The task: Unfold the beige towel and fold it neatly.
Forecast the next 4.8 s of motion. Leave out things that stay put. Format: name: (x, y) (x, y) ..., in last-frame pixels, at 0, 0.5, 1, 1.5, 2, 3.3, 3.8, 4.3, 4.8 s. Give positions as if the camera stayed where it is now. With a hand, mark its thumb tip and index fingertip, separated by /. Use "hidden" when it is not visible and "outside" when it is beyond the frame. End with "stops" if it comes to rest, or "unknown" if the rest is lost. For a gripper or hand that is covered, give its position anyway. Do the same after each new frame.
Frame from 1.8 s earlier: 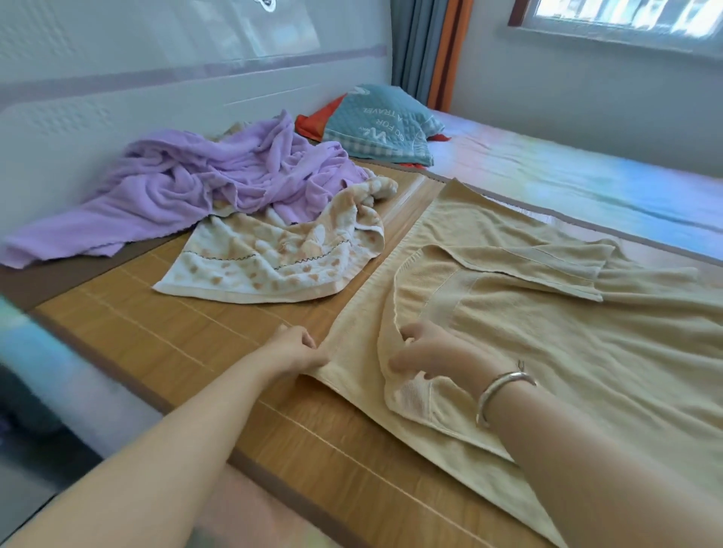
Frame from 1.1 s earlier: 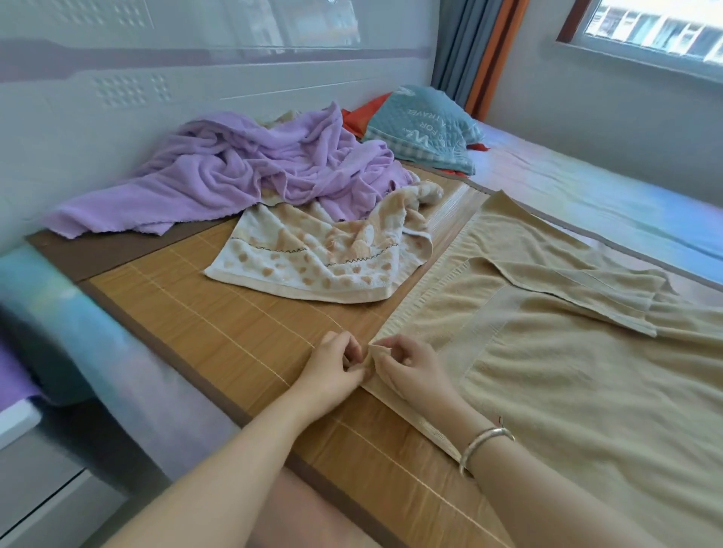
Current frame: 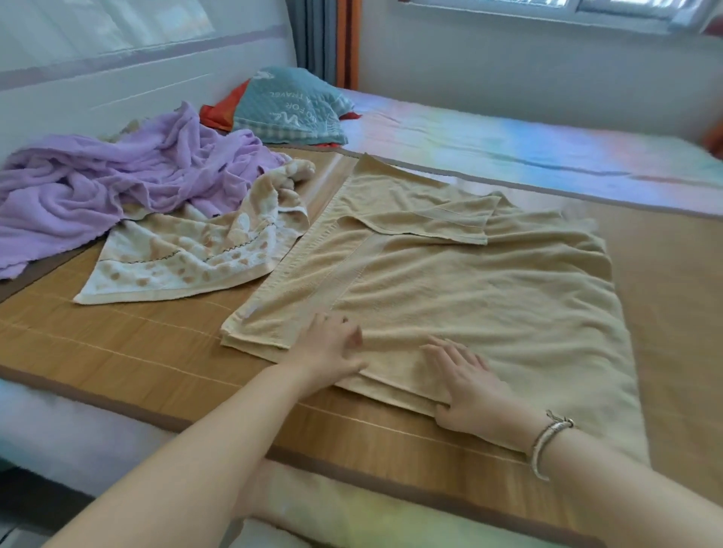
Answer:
beige towel: (441, 288) (463, 294) (467, 295) (478, 299) (481, 304) (553, 350) (575, 356) (567, 333) (529, 301)
left hand: (370, 357)/(361, 344) (388, 363)/(387, 373) (441, 398)/(447, 382) (490, 389)/(505, 392) (486, 410)/(510, 400) outside/(719, 410) (682, 414)/(648, 371) (406, 320)/(396, 304) (414, 268)/(401, 267)
right hand: (438, 400)/(419, 346) (540, 417)/(532, 404) (613, 451)/(665, 444) (646, 460)/(644, 447) (716, 484)/outside outside outside (490, 306)/(483, 292) (463, 249)/(463, 244)

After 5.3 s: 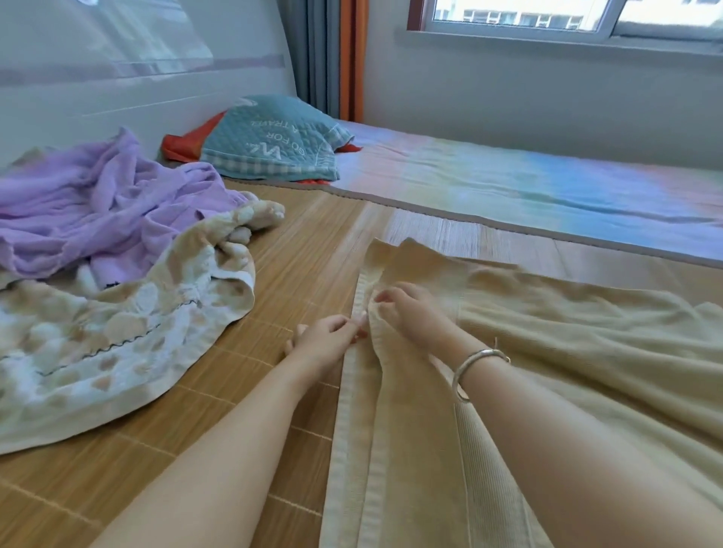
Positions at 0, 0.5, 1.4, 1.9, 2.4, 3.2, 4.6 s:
beige towel: (554, 379) (534, 352) (530, 324) (627, 468) (636, 509) outside outside
left hand: (371, 311)/(370, 335) (362, 298)/(363, 304) (358, 283)/(354, 293) (386, 403)/(366, 430) (329, 436)/(312, 438) (312, 529)/(317, 496) (504, 512)/(427, 450)
right hand: (385, 297)/(375, 305) (385, 267)/(403, 293) (388, 273)/(372, 266) (439, 394)/(411, 384) (452, 443)/(430, 418) (498, 484)/(474, 424) (715, 516)/(696, 500)

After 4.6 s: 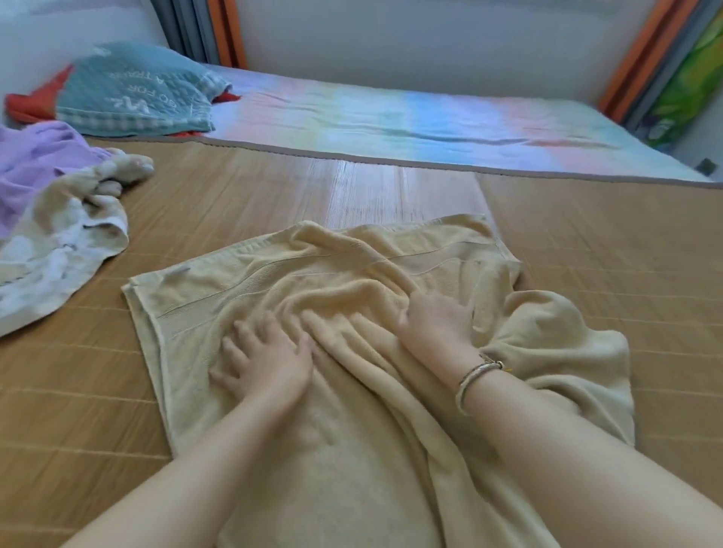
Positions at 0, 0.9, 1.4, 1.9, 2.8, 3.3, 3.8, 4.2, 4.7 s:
beige towel: (378, 373) (367, 351) (393, 364) (394, 303) (403, 331) (423, 337) (416, 337) (412, 330) (430, 365)
left hand: (304, 329)/(261, 308) (345, 303)/(315, 278) (370, 342)/(345, 296) (384, 275)/(358, 243) (517, 499)/(524, 397) (494, 423)/(502, 424) (477, 478)/(479, 418) (508, 447)/(476, 455) (495, 500)/(489, 509)
right hand: (410, 302)/(414, 301) (403, 310)/(423, 289) (470, 325)/(503, 311) (457, 256)/(477, 240) (655, 445)/(675, 436) outside outside/(709, 436) (685, 421)/(693, 426) outside

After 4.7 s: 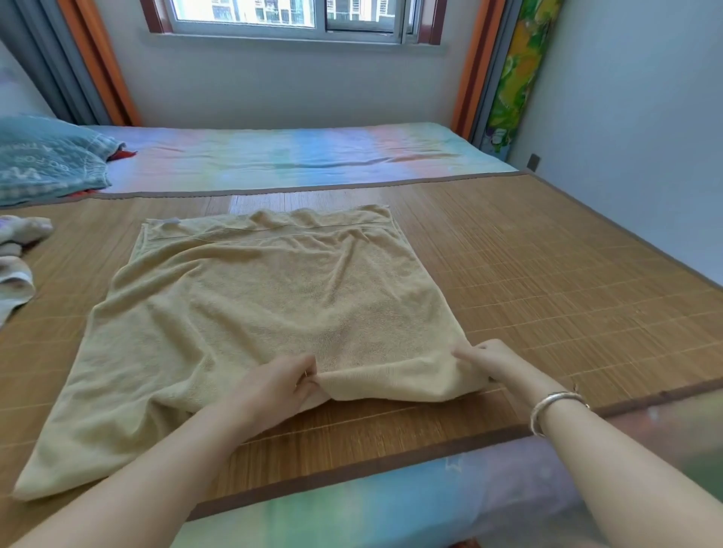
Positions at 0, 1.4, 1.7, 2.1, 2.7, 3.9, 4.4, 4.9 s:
beige towel: (265, 311) (270, 330) (269, 333) (283, 330) (278, 339) (255, 333) (260, 388) (267, 352)
left hand: (316, 379)/(309, 383) (324, 423)/(326, 419) (304, 448)/(320, 401) (159, 453)/(144, 397) (42, 502)/(94, 423) (93, 338)/(91, 373) (98, 328)/(77, 348) (157, 262)/(162, 269)
right hand: (452, 349)/(467, 362) (508, 376)/(515, 357) (433, 385)/(420, 356) (223, 450)/(219, 403) (230, 455)/(190, 421) (367, 326)/(358, 335) (342, 302)/(341, 311) (326, 251)/(327, 256)

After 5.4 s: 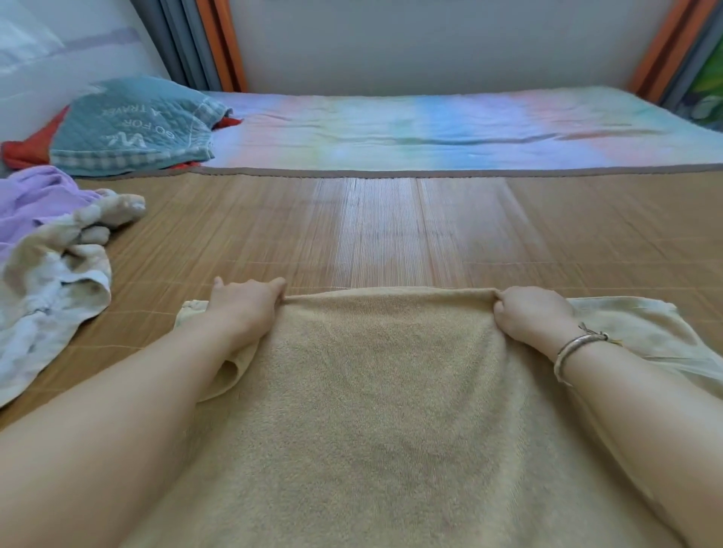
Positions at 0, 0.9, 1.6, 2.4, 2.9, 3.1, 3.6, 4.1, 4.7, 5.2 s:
beige towel: (395, 418) (411, 432) (458, 408) (473, 425) (466, 471) (461, 469) (461, 469) (463, 533) outside (441, 533)
left hand: (265, 292)/(276, 294) (397, 358)/(387, 330) (582, 356)/(556, 311) (582, 381)/(544, 331) (585, 497)/(530, 410) (612, 538)/(552, 434) outside outside (188, 464)/(181, 473) (226, 446)/(221, 383)
right hand: (501, 292)/(506, 300) (514, 348)/(513, 298) outside outside outside outside outside/(540, 534) outside (647, 508)/(639, 502) (573, 466)/(571, 430)

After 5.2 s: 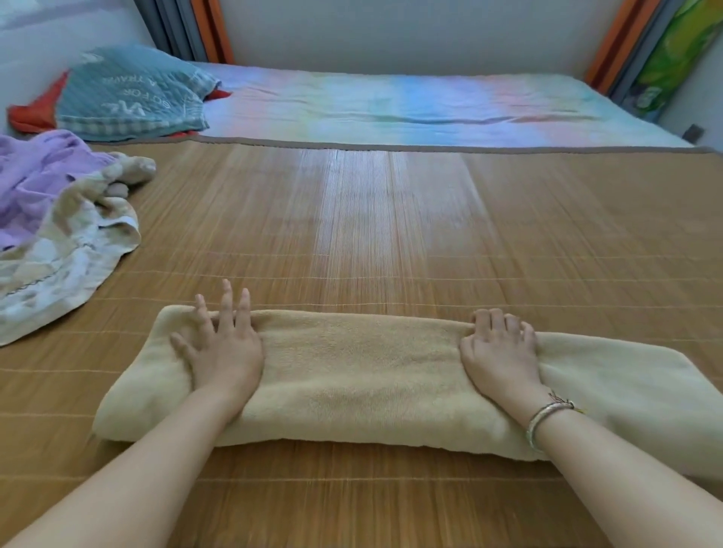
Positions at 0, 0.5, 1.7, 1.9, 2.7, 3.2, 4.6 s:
beige towel: (390, 382) (371, 375) (418, 398) (505, 444) (402, 414) (384, 385) outside
left hand: (248, 323)/(242, 286) (504, 373)/(482, 333) (600, 395)/(566, 365) outside/(701, 424) (290, 302)/(299, 347) (309, 314)/(288, 290) unknown
right hand: (471, 333)/(475, 317) (660, 376)/(684, 371) outside outside (347, 325)/(342, 326) (420, 355)/(439, 321) outside

